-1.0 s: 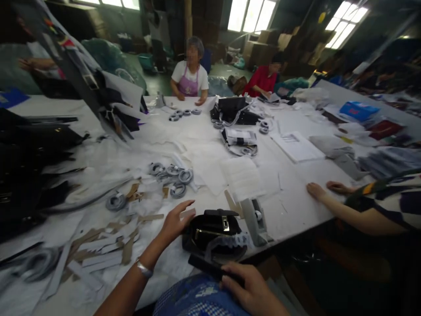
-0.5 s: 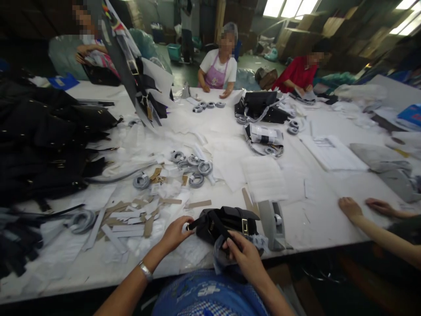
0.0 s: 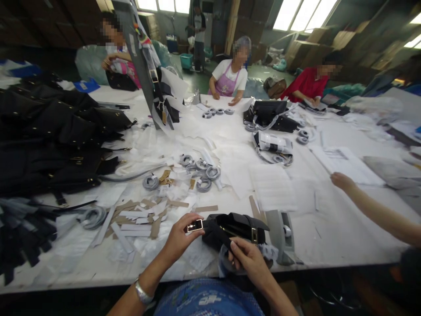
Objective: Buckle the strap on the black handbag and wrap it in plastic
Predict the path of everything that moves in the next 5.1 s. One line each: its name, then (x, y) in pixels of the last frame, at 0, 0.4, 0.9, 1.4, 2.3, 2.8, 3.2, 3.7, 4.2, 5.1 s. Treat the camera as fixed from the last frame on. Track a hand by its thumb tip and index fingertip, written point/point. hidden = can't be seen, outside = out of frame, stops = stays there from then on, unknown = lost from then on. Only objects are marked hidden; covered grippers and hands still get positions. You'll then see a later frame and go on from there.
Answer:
black handbag: (234, 235) (236, 233) (239, 233) (236, 238) (232, 249) (244, 250) (241, 253) (240, 251) (235, 251) (233, 248)
black leather strap: (224, 238) (227, 236) (227, 232) (219, 224) (226, 210) (261, 225) (283, 237) (255, 228) (273, 232) (259, 237)
left hand: (203, 230)/(202, 220) (216, 226)/(216, 215) (219, 231)/(223, 218) (223, 231)/(222, 220) (232, 229)/(234, 223) (236, 236)/(237, 227) (236, 239)/(238, 229) (232, 239)/(232, 223) (228, 236)/(235, 225) (232, 236)/(236, 234)
right hand: (230, 242)/(224, 245) (234, 241)/(230, 251) (231, 236)/(231, 247) (226, 226)/(227, 238) (229, 223)/(228, 214) (285, 216)/(276, 215) (246, 228)/(243, 228) (268, 226)/(262, 222) (263, 230)/(260, 223) (256, 237)/(247, 230)

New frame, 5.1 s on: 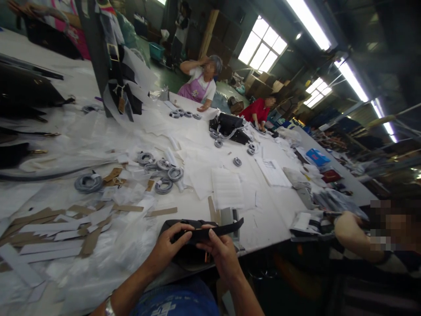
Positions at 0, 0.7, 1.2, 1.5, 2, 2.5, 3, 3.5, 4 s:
black leather strap: (214, 231) (214, 230) (213, 230) (216, 229) (236, 220) (238, 202) (202, 238) (198, 237) (196, 237)
left hand: (190, 233)/(193, 232) (187, 236)/(191, 229) (185, 231)/(187, 228) (187, 233)/(187, 230) (186, 235)/(188, 232) (185, 239)/(189, 226) (183, 237)/(184, 225) (180, 240)/(184, 228) (182, 245)/(188, 231)
right hand: (211, 230)/(204, 226) (212, 228)/(204, 225) (212, 227)/(205, 224) (209, 227)/(202, 224) (196, 231)/(192, 224) (235, 205)/(234, 196) (211, 235)/(215, 243) (207, 238)/(211, 243) (206, 233)/(212, 242)

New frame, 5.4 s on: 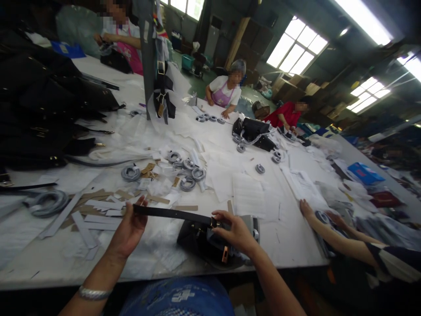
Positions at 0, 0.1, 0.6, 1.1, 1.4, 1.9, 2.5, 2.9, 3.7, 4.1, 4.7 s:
black leather strap: (172, 214) (168, 210) (189, 215) (195, 228) (193, 227) (189, 224) (207, 211) (206, 230) (198, 230) (200, 229) (182, 229)
left hand: (141, 204)/(146, 200) (150, 204)/(158, 202) (210, 229)/(211, 225) (199, 235)/(199, 228) (200, 239)/(201, 230) (203, 236)/(203, 231) (200, 233)/(201, 224) (201, 233)/(202, 225) (202, 234)/(203, 224) (200, 230)/(199, 226) (163, 228)/(164, 228)
right hand: (215, 229)/(213, 215) (214, 228)/(213, 215) (212, 232)/(209, 221) (220, 243)/(216, 235) (223, 245)/(221, 236) (188, 230)/(193, 228) (212, 210)/(213, 219) (216, 225)/(219, 236) (201, 227)/(206, 230) (203, 233)/(201, 228) (210, 226)/(207, 220)

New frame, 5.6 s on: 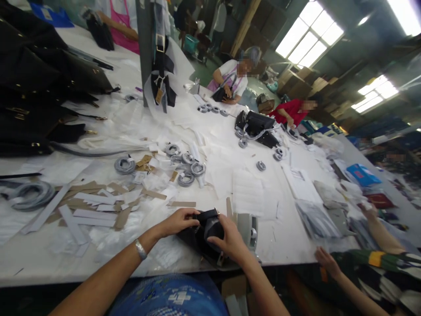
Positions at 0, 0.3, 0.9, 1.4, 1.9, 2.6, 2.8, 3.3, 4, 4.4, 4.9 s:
black handbag: (212, 237) (216, 236) (214, 232) (212, 229) (214, 229) (212, 230) (212, 230) (210, 229) stops
black leather strap: (204, 216) (210, 223) (202, 214) (192, 223) (187, 227) (186, 230) stops
left hand: (200, 223)/(203, 220) (206, 231)/(209, 226) (202, 220)/(202, 215) (196, 224)/(197, 223) (196, 221)/(196, 219) (196, 223)/(197, 221) (196, 224)/(196, 221) (196, 225)/(196, 221) (196, 226)/(196, 223) (195, 224)/(196, 222) (196, 225)/(198, 225)
right hand: (213, 237)/(215, 214) (225, 208)/(219, 203) (196, 236)/(198, 224) (203, 230)/(198, 222) (200, 226)/(197, 222) (200, 225)/(196, 227) (201, 225)/(196, 227) (199, 225)/(199, 232) (199, 226)/(205, 235) stops

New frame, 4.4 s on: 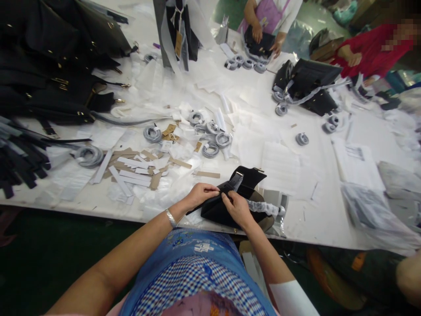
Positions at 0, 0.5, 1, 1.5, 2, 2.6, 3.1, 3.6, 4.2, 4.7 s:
black handbag: (233, 198) (233, 200) (233, 201) (233, 202) (236, 204) (250, 219) (254, 219) (246, 216) (250, 215) (250, 214)
black leather strap: (208, 198) (210, 199) (212, 200) (223, 198) (229, 193) hidden hidden hidden hidden hidden
left hand: (220, 194)/(220, 192) (220, 195)/(222, 195) (221, 196)/(222, 196) (222, 198)/(221, 197) (227, 188)/(229, 189) (242, 188)/(238, 205) (251, 220)/(254, 213) (243, 218)/(240, 207) (246, 218)/(250, 205) (250, 221)/(250, 210)
right hand: (223, 195)/(229, 204) (226, 196)/(230, 206) (225, 198)/(228, 206) (226, 199)/(228, 206) (223, 217)/(220, 210) (285, 212)/(275, 205) (308, 217)/(296, 202) (253, 207)/(246, 209) (270, 209)/(259, 212) (258, 211)/(253, 203)

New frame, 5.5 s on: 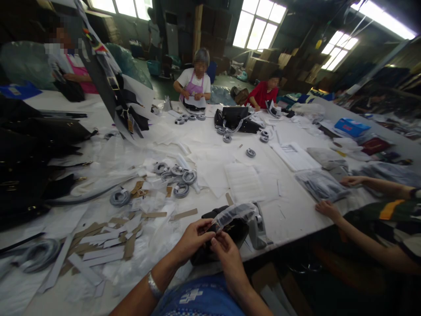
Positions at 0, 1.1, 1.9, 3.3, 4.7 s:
black handbag: (221, 233) (232, 236) (234, 235) (227, 233) (224, 229)
left hand: (216, 235)/(218, 223) (227, 211)/(224, 218) (230, 211)/(227, 215) (210, 233)/(211, 224) (209, 236)/(208, 244)
right hand: (212, 237)/(212, 229) (212, 233)/(204, 240) (218, 225)/(209, 233) (202, 244)/(200, 233) (251, 209)/(243, 205)

